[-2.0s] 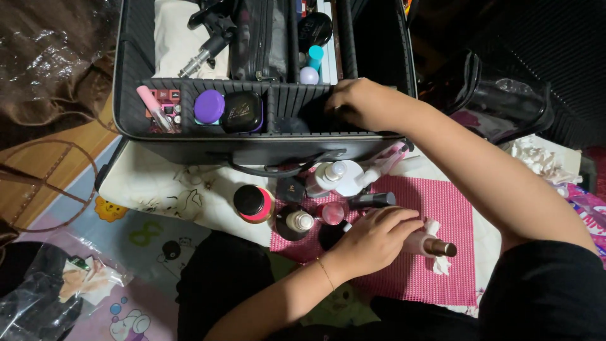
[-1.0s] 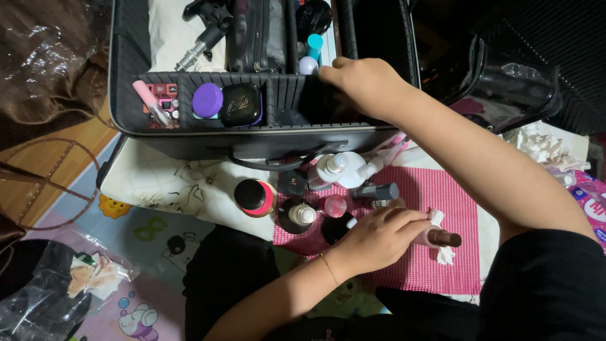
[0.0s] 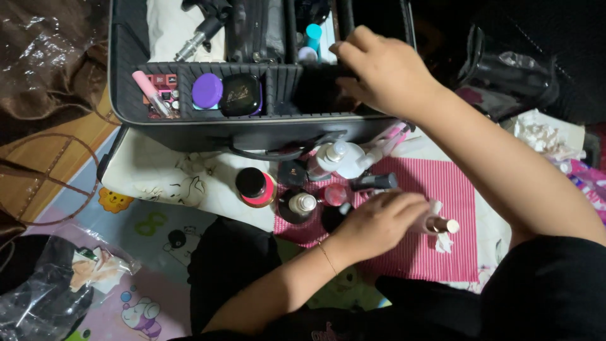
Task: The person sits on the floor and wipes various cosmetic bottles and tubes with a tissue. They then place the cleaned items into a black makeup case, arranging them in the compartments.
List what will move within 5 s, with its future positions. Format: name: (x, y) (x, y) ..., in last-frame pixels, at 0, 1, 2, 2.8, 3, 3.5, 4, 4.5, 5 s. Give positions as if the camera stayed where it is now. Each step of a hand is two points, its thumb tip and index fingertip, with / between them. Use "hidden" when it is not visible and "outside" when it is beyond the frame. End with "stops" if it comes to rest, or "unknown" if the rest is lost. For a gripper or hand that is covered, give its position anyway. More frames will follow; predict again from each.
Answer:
frosted bottle with gold cap: (428, 224) (434, 217) (446, 138) outside outside (358, 6) (365, 19) (375, 38) hidden
left hand: (416, 216)/(429, 202) (407, 233)/(413, 203) (419, 218)/(409, 201) (400, 216)/(402, 209) (399, 209)/(416, 193) (408, 206)/(387, 219) (407, 214)/(405, 212) (404, 222)/(423, 212) (388, 232)/(395, 228)
right hand: (347, 82)/(336, 46) (434, 235)/(438, 211) (435, 163)/(446, 140) (362, 14)/outside (362, 28)/(367, 20) (351, 41)/(351, 38) (352, 37)/(352, 37) (437, 72)/(424, 52) (372, 172)/(369, 147)

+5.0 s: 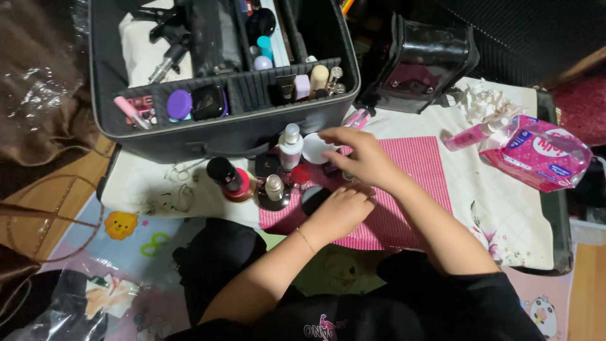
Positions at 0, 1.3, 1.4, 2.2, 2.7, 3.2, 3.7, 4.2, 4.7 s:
white and pink spray bottle with silver cap: (291, 147) (309, 18) (307, 20) (299, 11) (302, 17) (304, 23) (301, 46) stops
left hand: (361, 212)/(366, 208) (360, 189)/(364, 181) (360, 186)/(367, 177) (364, 188)/(366, 182) (360, 186)/(359, 183) (359, 192)/(362, 189) (349, 194)/(355, 184) (226, 182)/(227, 167) (274, 198)/(258, 177)
right hand: (325, 154)/(318, 134) (307, 18)/outside (308, 15)/outside (305, 29)/(294, 3) (311, 36)/(321, 24) (305, 27)/(307, 34) (314, 72)/(291, 55) (300, 183)/(294, 163) (302, 197)/(294, 169)

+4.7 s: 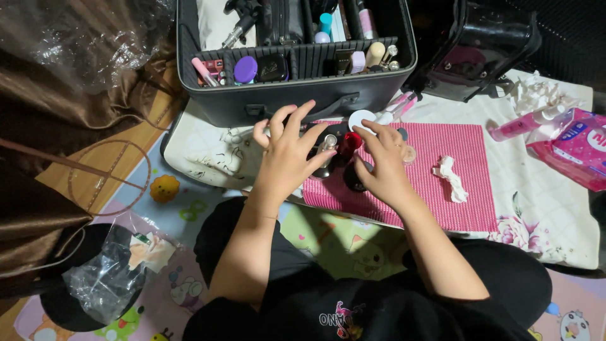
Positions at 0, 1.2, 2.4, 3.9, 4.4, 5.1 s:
tall black bottle: hidden (287, 130) outside (356, 13) stops
small foundation bottle with clear cap: (328, 148) (328, 148) (328, 148) (328, 148) (324, 149) (329, 129)
left hand: (334, 148)/(323, 125) (293, 145)/(298, 110) (284, 76)/(266, 48) (329, 147)/(329, 100) (326, 164)/(332, 140) (338, 146)/(315, 67)
right hand: (355, 157)/(352, 127) (319, 163)/(335, 117) (374, 9)/outside (380, 64)/(370, 47) (340, 162)/(349, 124) (336, 163)/(350, 128)

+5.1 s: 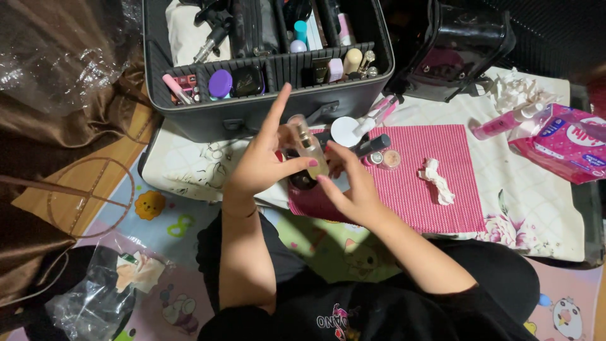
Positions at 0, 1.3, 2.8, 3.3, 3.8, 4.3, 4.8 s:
small foundation bottle with clear cap: (308, 147) (309, 162) (304, 164) (304, 164) (304, 164) (304, 164) (312, 161)
black spray bottle with red cap: hidden (350, 144) hidden hidden hidden (350, 23) (350, 23)
left hand: (318, 164)/(288, 83) (315, 175)/(314, 148) (313, 96)/(312, 83) (311, 97)/(313, 85) (304, 98)/(310, 88) (304, 114)/(312, 105) (307, 173)/(316, 140)
right hand: (319, 179)/(330, 142) (333, 155)/(357, 123) unknown

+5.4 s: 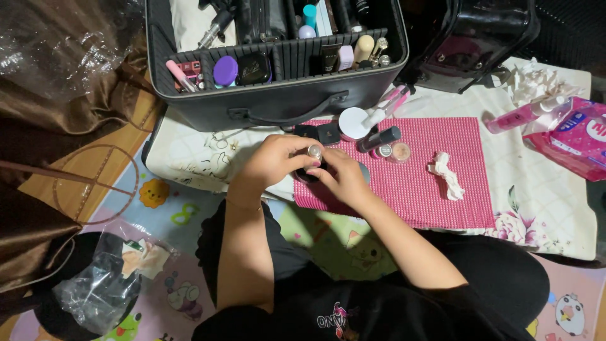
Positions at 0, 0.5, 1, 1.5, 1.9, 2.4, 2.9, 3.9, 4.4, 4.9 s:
round glossy dark jar: (308, 173) (308, 173) (308, 173) (308, 173) (308, 173) (323, 173) (372, 97) (310, 65) (306, 69) (317, 95)
dark cosmetic tube with gold trim: (329, 58) (329, 58) (329, 58) (329, 58) (329, 58) (329, 58) (329, 58) hidden hidden (338, 36)
left hand: (315, 165)/(320, 149) (316, 167)/(322, 149) (320, 151)/(325, 125) (304, 117)/(308, 109) (315, 168)/(324, 141) (307, 158)/(312, 141) (328, 165)/(337, 152) (302, 59)/(295, 55) (298, 54)/(294, 56) (312, 88)/(300, 94)
right hand: (309, 172)/(312, 151) (330, 169)/(331, 146) (370, 150)/(366, 120) (363, 132)/(358, 113) (325, 183)/(327, 149) (319, 190)/(330, 148) (369, 121)/(370, 66) (332, 65)/(296, 30) (332, 57)/(329, 38) (343, 20)/(341, 10)

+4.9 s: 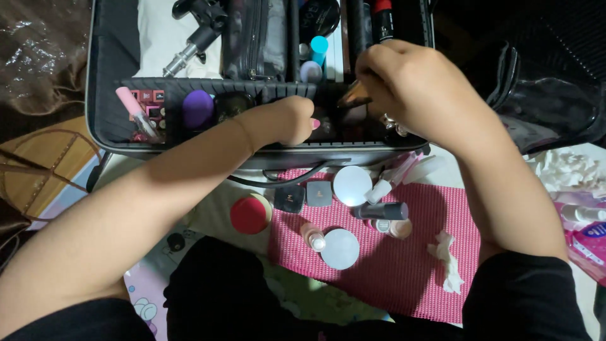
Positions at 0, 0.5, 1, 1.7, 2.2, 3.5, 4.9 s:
dark cosmetic tube with gold trim: (356, 94) (382, 84) (422, 100) (419, 98) (398, 100) (397, 119) hidden
left hand: (314, 126)/(298, 127) (294, 134)/(292, 136) (304, 138)/(301, 136) (301, 136)/(298, 135) (297, 135)/(296, 135) (298, 119)/(296, 118) (296, 118)/(300, 117)
right hand: (367, 86)/(367, 71) (417, 69)/(409, 53) (448, 71)/(445, 62) (445, 70)/(442, 61) (424, 97)/(410, 81) (425, 105)/(417, 109) (402, 125)/(395, 107)

